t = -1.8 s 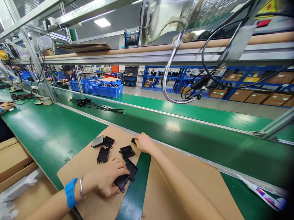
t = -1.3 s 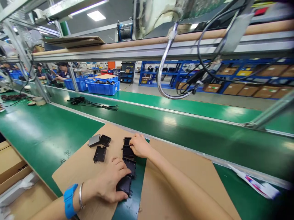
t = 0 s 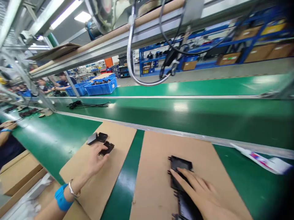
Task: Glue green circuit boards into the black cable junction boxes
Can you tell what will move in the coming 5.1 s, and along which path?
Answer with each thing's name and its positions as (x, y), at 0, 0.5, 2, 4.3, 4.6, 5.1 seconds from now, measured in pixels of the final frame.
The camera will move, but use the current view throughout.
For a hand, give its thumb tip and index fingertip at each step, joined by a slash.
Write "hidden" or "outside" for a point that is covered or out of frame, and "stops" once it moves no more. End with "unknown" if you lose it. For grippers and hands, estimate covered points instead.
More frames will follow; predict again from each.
black junction box: outside outside hidden hidden hidden (191, 207)
black junction box: (187, 207) (183, 206) hidden hidden hidden (189, 185)
black junction box: (181, 164) (174, 163) stops
black junction box: (107, 149) (176, 150) hidden (172, 150) stops
round green circuit board with cables: hidden hidden hidden (190, 173) (188, 177) (185, 158)
round green circuit board with cables: hidden hidden hidden (188, 191) (185, 194) (183, 174)
round green circuit board with cables: hidden hidden hidden outside outside (192, 213)
left hand: (106, 152)/(107, 148) (179, 153)/(175, 151) unknown
right hand: outside/(172, 171) outside/(174, 182) unknown

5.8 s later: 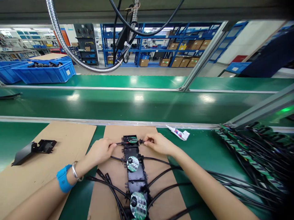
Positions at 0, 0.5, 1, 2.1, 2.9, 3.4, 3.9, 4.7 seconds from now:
round green circuit board with cables: (133, 164) (133, 164) (133, 166) (131, 155) stops
round green circuit board with cables: (138, 205) (138, 205) (138, 205) (142, 216) (135, 171) (136, 174) stops
round green circuit board with cables: outside outside outside outside outside outside outside (140, 195)
left hand: (115, 143)/(113, 150) (111, 143)/(109, 147) (118, 160)/(116, 162) (126, 195)/(123, 197) (120, 168)/(118, 171) outside/(126, 213) (119, 204)/(121, 206) outside
right hand: (146, 141)/(147, 143) (142, 142)/(143, 146) (152, 159)/(150, 160) (141, 218)/(143, 212) (144, 166)/(146, 167) outside outside/(147, 214) outside

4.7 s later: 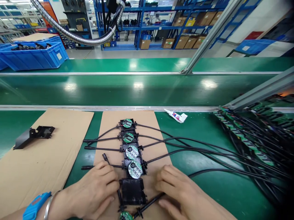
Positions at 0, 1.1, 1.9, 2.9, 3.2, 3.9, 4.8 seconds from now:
round green circuit board with cables: (125, 216) (132, 200) hidden hidden hidden hidden hidden
white glue tube: (177, 116) (177, 116) (176, 113) (135, 131) (132, 130) (135, 131) (128, 117)
left hand: (113, 192)/(116, 191) (101, 193)/(103, 200) (123, 159)/(124, 164) (138, 133)/(136, 139) (135, 129)/(134, 132) (140, 134)/(142, 135) (135, 146)/(136, 131)
right hand: (162, 193)/(162, 195) (166, 183)/(166, 189) (175, 111)/(179, 113) (137, 133)/(139, 141) (141, 137)/(138, 136) (139, 133)/(137, 132) (125, 116)/(128, 120)

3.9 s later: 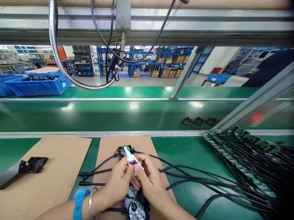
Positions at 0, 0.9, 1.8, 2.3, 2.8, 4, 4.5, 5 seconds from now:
white glue tube: (133, 161) (118, 142) (117, 142) (120, 143) (121, 140) (117, 152) (121, 151) (121, 149)
left hand: (137, 165)/(140, 165) (134, 179)/(133, 160) (133, 180)/(132, 160) (133, 180)/(132, 160) (132, 180)/(132, 161) (133, 195)/(135, 182) (132, 196)/(134, 181) (131, 196)/(133, 181)
right hand: (136, 164)/(134, 162) (122, 144)/(125, 148) (123, 144)/(125, 149) (126, 145)/(130, 151) (127, 143)/(131, 147) (126, 157)/(131, 163) (130, 157)/(136, 162) (127, 154)/(132, 160)

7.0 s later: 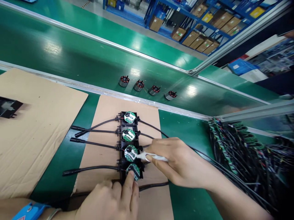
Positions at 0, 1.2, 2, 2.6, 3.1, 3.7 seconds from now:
white glue tube: (154, 158) (153, 185) outside outside outside outside
left hand: (125, 193)/(133, 181) (124, 205)/(131, 193) outside outside outside outside
right hand: (153, 156)/(154, 166) (158, 182)/(162, 192) outside outside outside (144, 216)/outside

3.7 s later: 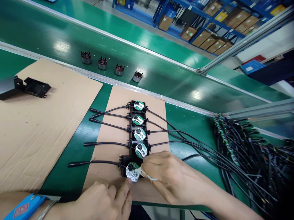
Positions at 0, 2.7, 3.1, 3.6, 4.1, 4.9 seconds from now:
round green circuit board with cables: (133, 172) (135, 167) (133, 165) (132, 165) (133, 166) (135, 167)
white glue tube: (148, 176) (199, 109) stops
left hand: (119, 201)/(128, 192) (120, 167)/(120, 173) (119, 165)/(121, 170) (117, 165)/(118, 173) (117, 176)/(127, 161) (125, 180)/(134, 177)
right hand: (154, 176)/(158, 186) (160, 189)/(153, 189) (144, 181)/(140, 173) (143, 179)/(136, 172) (142, 181)/(135, 170) (151, 184)/(155, 193)

